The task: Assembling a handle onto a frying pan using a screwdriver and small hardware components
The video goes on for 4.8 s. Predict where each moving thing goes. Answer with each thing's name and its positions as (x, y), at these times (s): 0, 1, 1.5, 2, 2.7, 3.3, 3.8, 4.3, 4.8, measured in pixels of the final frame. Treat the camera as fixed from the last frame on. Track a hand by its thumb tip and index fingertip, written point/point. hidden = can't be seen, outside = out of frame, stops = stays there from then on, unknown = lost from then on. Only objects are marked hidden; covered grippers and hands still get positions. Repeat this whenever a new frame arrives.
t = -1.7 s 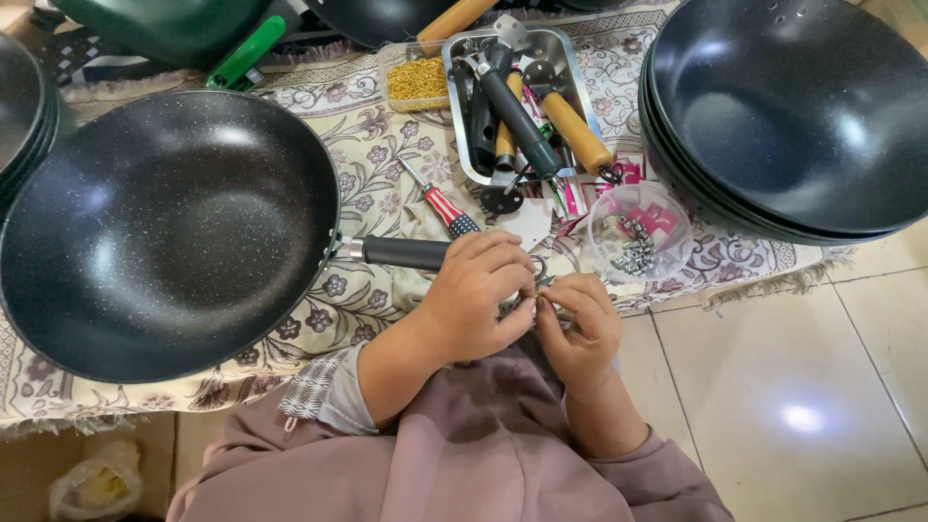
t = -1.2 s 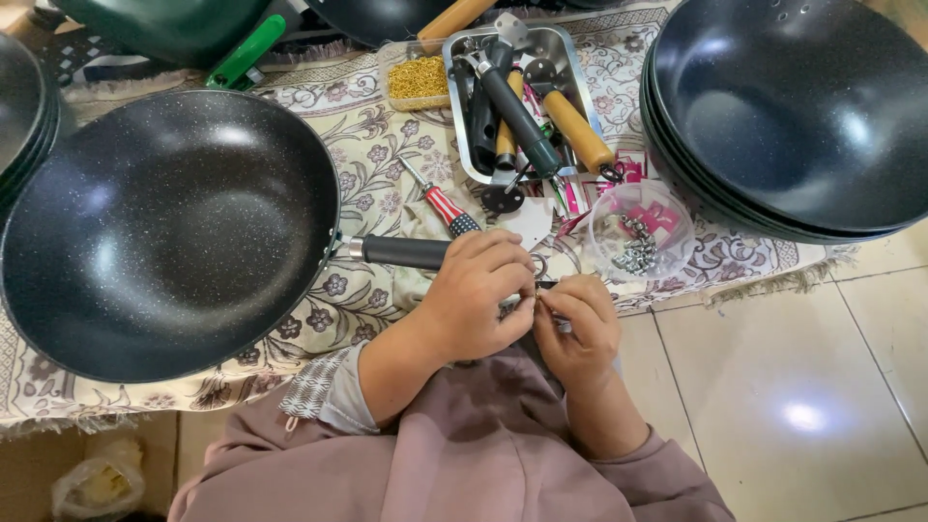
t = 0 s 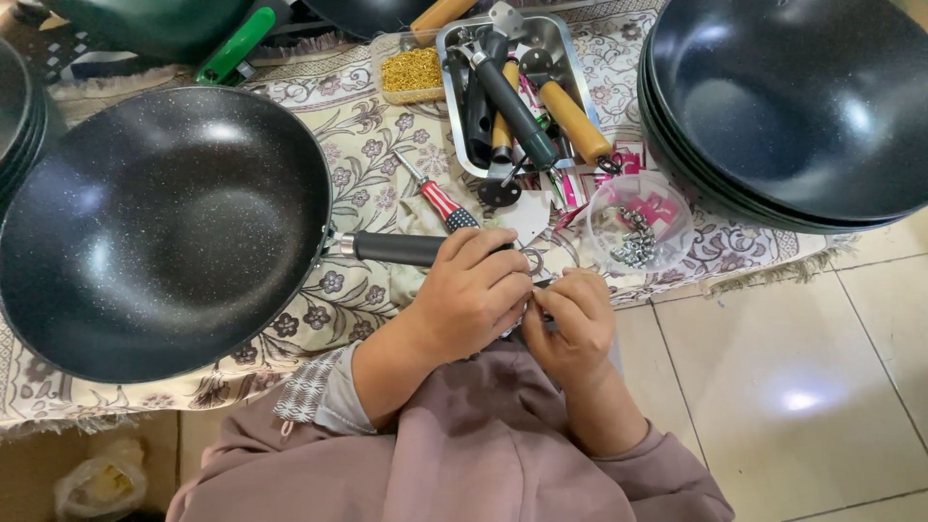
small dark green and white hang tag: (516, 334) (529, 323) (528, 323) (521, 320) hidden hidden (510, 291) (503, 293) (499, 299)
left hand: (541, 283)/(530, 282) (536, 290)/(524, 291) (528, 294)/(518, 296) (526, 296)/(520, 294) (535, 292)/(531, 286) (531, 294)/(522, 291) (525, 298)/(517, 294) (520, 297)/(512, 296) (515, 289)/(508, 293)
right hand: (531, 290)/(533, 295) (528, 307)/(532, 308) (524, 308)/(529, 307) (530, 302)/(533, 306) (538, 291)/(537, 298) (533, 290)/(534, 300) stops

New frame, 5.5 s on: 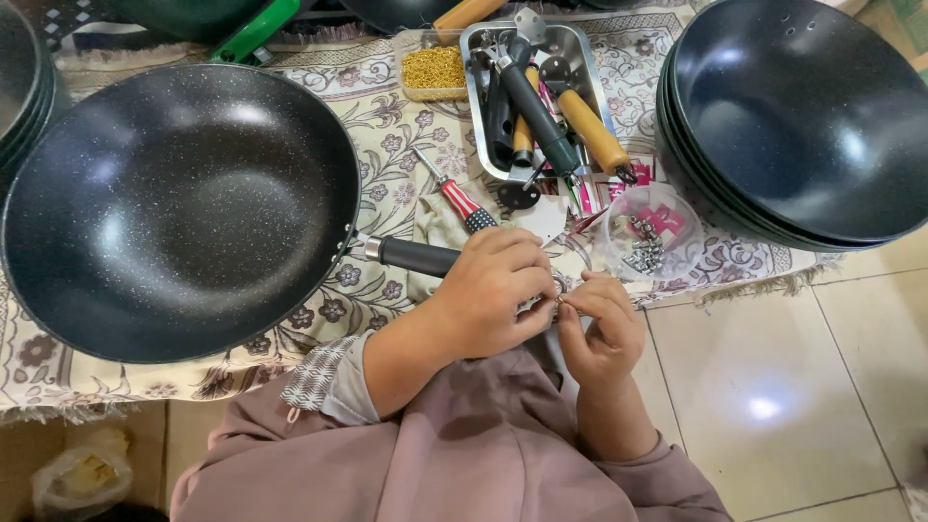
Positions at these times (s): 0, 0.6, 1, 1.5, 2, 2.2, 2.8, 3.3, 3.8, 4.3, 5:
small dark green and white hang tag: (534, 306) hidden hidden hidden (555, 324) (555, 323) (554, 319) (553, 321) hidden hidden hidden

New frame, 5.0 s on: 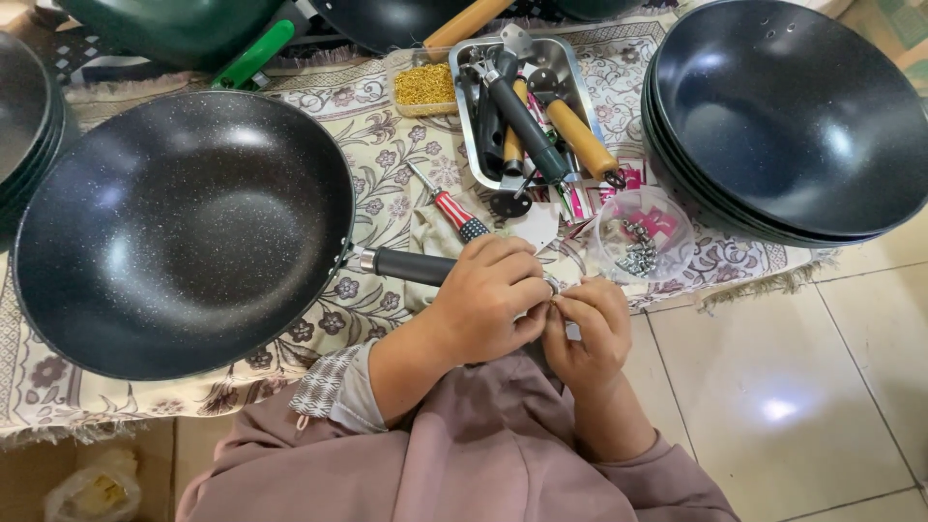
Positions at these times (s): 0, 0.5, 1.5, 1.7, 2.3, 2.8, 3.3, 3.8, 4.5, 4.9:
small dark green and white hang tag: hidden hidden (550, 318) (559, 312) (556, 315) (569, 337) (566, 334) (545, 316) (536, 303) (544, 308)
short gold bead chain: (554, 296) (555, 296) (559, 297) (568, 297) (597, 311) (593, 312) (589, 312) (572, 303) (560, 303) (553, 303)
left hand: (550, 293)/(543, 295) (550, 293)/(544, 296) (551, 290)/(552, 289) (553, 290)/(552, 288) (518, 325)/(528, 319) (550, 342)/(546, 307) (540, 335)/(541, 329) (530, 325)/(531, 320) (540, 312)/(539, 309) (535, 298)/(537, 294)
right hand: (553, 298)/(554, 302) (554, 296)/(555, 301) (566, 300)/(565, 302) (581, 297)/(578, 299) (623, 303)/(614, 301) (613, 309)/(604, 307) (609, 311)/(604, 307) (574, 306)/(588, 288) (542, 323)/(536, 314) (561, 295)/(553, 294)

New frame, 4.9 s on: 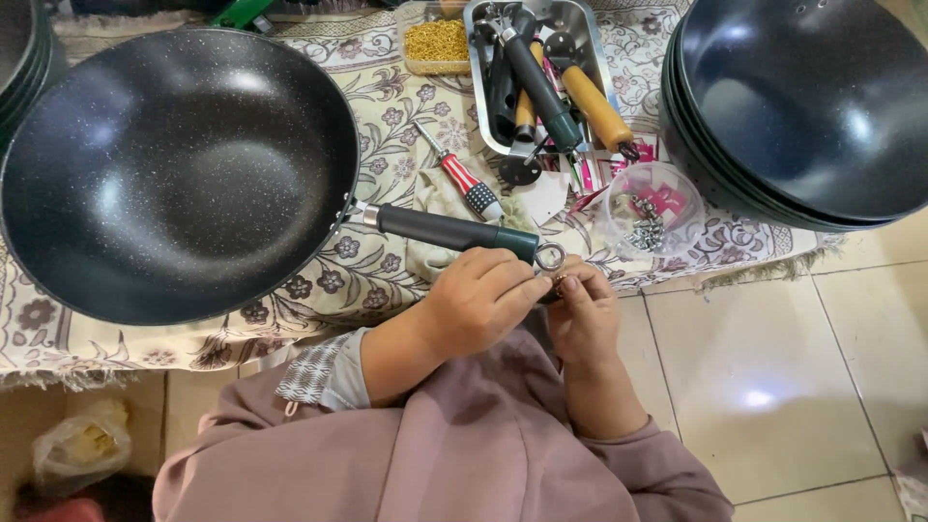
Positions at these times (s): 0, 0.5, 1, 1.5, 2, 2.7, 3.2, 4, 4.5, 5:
left hand: (550, 283)/(551, 279) (556, 264)/(553, 257) (558, 264)/(554, 262) (559, 265)/(547, 274) (558, 264)/(548, 270) (561, 271)/(554, 269) (560, 275)/(553, 268) (557, 269)/(548, 278) (556, 275)/(546, 278) (554, 282)/(543, 283)
right hand: (568, 280)/(559, 277) (559, 264)/(554, 266) (560, 272)/(549, 273) (557, 277)/(545, 276) (560, 297)/(562, 265) (576, 277)/(572, 265) (588, 290)/(583, 289) (563, 319)/(567, 306) (591, 306)/(585, 295) (579, 298)/(577, 285)

